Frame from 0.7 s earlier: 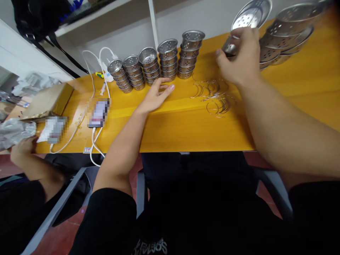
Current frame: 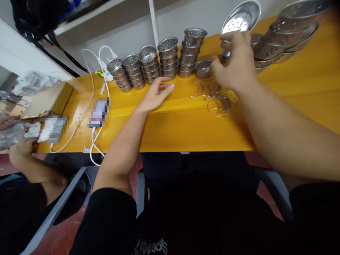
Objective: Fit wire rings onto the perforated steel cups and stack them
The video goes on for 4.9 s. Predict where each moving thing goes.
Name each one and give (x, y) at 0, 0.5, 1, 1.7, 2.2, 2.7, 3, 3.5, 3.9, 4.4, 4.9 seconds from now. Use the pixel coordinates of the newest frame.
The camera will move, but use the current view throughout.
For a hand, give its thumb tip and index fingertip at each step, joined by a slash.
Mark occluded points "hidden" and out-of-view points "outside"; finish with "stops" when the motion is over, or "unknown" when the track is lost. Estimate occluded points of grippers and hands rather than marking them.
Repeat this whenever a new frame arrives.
perforated steel cup: (241, 19) (175, 71) (176, 78) (173, 91) (171, 89) (172, 89) (168, 90) (171, 88) (172, 91) (173, 93) (175, 96)
perforated steel cup: (204, 69) (204, 69) (204, 69) (204, 69) (204, 69) (204, 69) (204, 69) (205, 68) (206, 61) (176, 81) (173, 81)
left hand: (173, 86)/(171, 80) (182, 93)/(172, 66) (186, 103)/(176, 63) (183, 105)/(179, 81) (180, 102)/(176, 79) (179, 104)/(176, 80) (179, 99)/(171, 86) (177, 98)/(168, 80) (177, 98)/(170, 74) (180, 95)/(177, 67) (179, 94)/(178, 68)
right hand: (209, 65)/(215, 42) (178, 82)/(177, 76) (173, 96)/(168, 90) (177, 101)/(174, 103) (173, 101)/(176, 94) (173, 99)/(179, 94) (178, 91)/(181, 85) (202, 75)/(203, 72) (200, 71)/(201, 71) (172, 98)/(168, 81) (173, 91)/(172, 83)

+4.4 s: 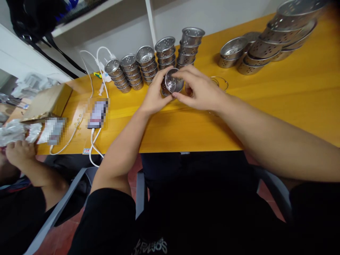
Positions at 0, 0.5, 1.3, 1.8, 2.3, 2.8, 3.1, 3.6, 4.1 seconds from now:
perforated steel cup: (173, 81) (170, 81) (169, 83) (167, 81) (170, 87) (170, 87) stops
perforated steel cup: (233, 49) (233, 49) (233, 49) (233, 49) (233, 49) (233, 49) (227, 52) (225, 52) (186, 61)
perforated steel cup: (226, 62) (226, 62) (226, 62) (226, 62) (226, 62) (226, 62) (223, 64) (218, 65) hidden
left hand: (178, 95)/(174, 67) (177, 94)/(175, 68) (176, 96)/(173, 70) (170, 93)/(163, 75) (174, 96)/(167, 82) (174, 97)/(168, 83) (172, 94)/(164, 77) (170, 91)/(164, 76) (180, 93)/(171, 60)
right hand: (170, 99)/(166, 82) (171, 91)/(170, 84) (176, 82)/(173, 75) (185, 87)/(191, 83) (175, 94)/(173, 87) (178, 90)/(175, 81) (218, 64)/(217, 50) (219, 66)/(216, 60) (186, 69)/(186, 69)

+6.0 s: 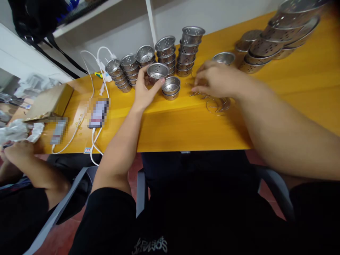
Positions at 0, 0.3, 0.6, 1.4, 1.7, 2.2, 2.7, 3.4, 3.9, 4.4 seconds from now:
perforated steel cup: (157, 73) (168, 77) (169, 81) (167, 82) stops
perforated steel cup: (224, 60) (224, 60) (224, 60) (219, 62) (219, 41) (172, 74) (169, 77) (170, 80) (166, 72) hidden
left hand: (161, 85)/(154, 68) (168, 91)/(164, 73) (171, 91)/(167, 76) (170, 94)/(162, 70) (169, 90)/(160, 62) (175, 92)/(171, 60) (175, 91)/(171, 62) (174, 91)/(175, 66) (170, 87)/(162, 60) unknown
right hand: (187, 94)/(191, 87) (186, 88)/(185, 80) (175, 90)/(173, 82) (213, 71)/(214, 69) (212, 56)/(210, 55) (172, 91)/(166, 78) (169, 98)/(164, 90) (173, 83)/(181, 83) (186, 71)/(186, 73) (184, 90)/(188, 81)

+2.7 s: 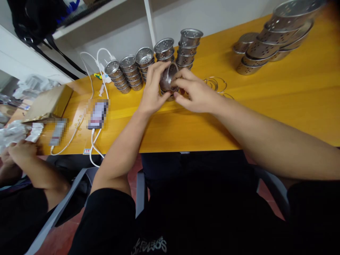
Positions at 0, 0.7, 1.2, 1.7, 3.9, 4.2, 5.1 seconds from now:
perforated steel cup: (169, 78) (169, 81) (165, 74) hidden (163, 74) stops
perforated steel cup: (296, 13) (296, 13) (296, 13) (296, 13) hidden hidden (179, 77)
perforated steel cup: (277, 35) (277, 35) (277, 35) (277, 35) hidden hidden (170, 88)
left hand: (174, 92)/(170, 64) (173, 92)/(175, 67) (169, 88)/(161, 61) unknown
right hand: (168, 99)/(164, 91) (173, 85)/(180, 84) (185, 72)/(185, 74) (183, 91)/(188, 82) unknown

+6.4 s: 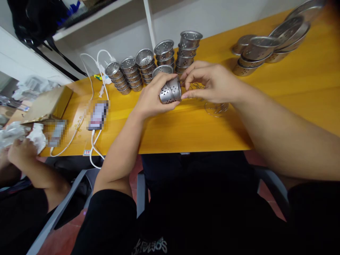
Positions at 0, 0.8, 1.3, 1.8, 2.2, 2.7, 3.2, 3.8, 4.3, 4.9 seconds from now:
perforated steel cup: (166, 96) (166, 96) (166, 96) (166, 96) (166, 96) (166, 96) (166, 96) (166, 96) (180, 100) (209, 70)
perforated steel cup: (166, 91) (166, 91) (166, 91) (166, 91) (166, 91) (166, 91) (166, 91) (166, 91) (181, 94) (210, 63)
perforated steel cup: (166, 86) (166, 86) (166, 86) (166, 86) (166, 86) (166, 86) (166, 86) (166, 86) (182, 89) (212, 56)
perforated steel cup: (164, 75) (164, 75) (164, 75) (164, 75) (164, 75) (164, 75) (164, 75) (164, 75) (182, 83) (215, 48)
perforated steel cup: (175, 89) (142, 64) (164, 70) (181, 55) (178, 70) (180, 69) (181, 69) (182, 71) (182, 71) (220, 37)
perforated steel cup: (166, 94) (137, 77) (151, 82) (149, 84) (159, 87) (161, 90) stops
left hand: (178, 105)/(177, 76) (145, 73)/(138, 57) (165, 85)/(157, 62) (158, 86)/(157, 71) (167, 92)/(168, 76) (171, 95)/(171, 76) (172, 97)/(173, 77) (171, 99)/(173, 78) (171, 97)/(171, 77) (171, 98)/(166, 78)
right hand: (180, 99)/(185, 95) (187, 93)/(194, 86) (170, 82)/(165, 65) (185, 65)/(179, 63) (175, 82)/(172, 70) (174, 82)/(170, 74) (173, 90)/(167, 81) (178, 99)/(185, 42) (176, 100)/(177, 71) (203, 72)/(219, 48)

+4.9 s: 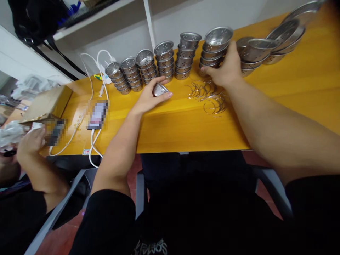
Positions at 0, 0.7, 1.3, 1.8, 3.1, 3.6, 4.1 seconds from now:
perforated steel cup: (218, 38) (212, 35) stops
perforated steel cup: (160, 90) (170, 96) (167, 90) (169, 90) stops
perforated steel cup: (259, 49) (259, 49) (259, 49) (259, 49) hidden hidden (238, 31)
perforated steel cup: (250, 64) (250, 64) (250, 64) (250, 64) hidden hidden (224, 41)
left hand: (171, 98)/(166, 78) (174, 108)/(169, 84) (176, 104)/(173, 80) (176, 103)/(175, 80) (171, 104)/(163, 84) (173, 101)/(164, 80) (172, 91)/(163, 68)
right hand: (202, 73)/(218, 49) (211, 59)/(212, 51) (172, 103)/(175, 101) (172, 99)/(177, 95) unknown

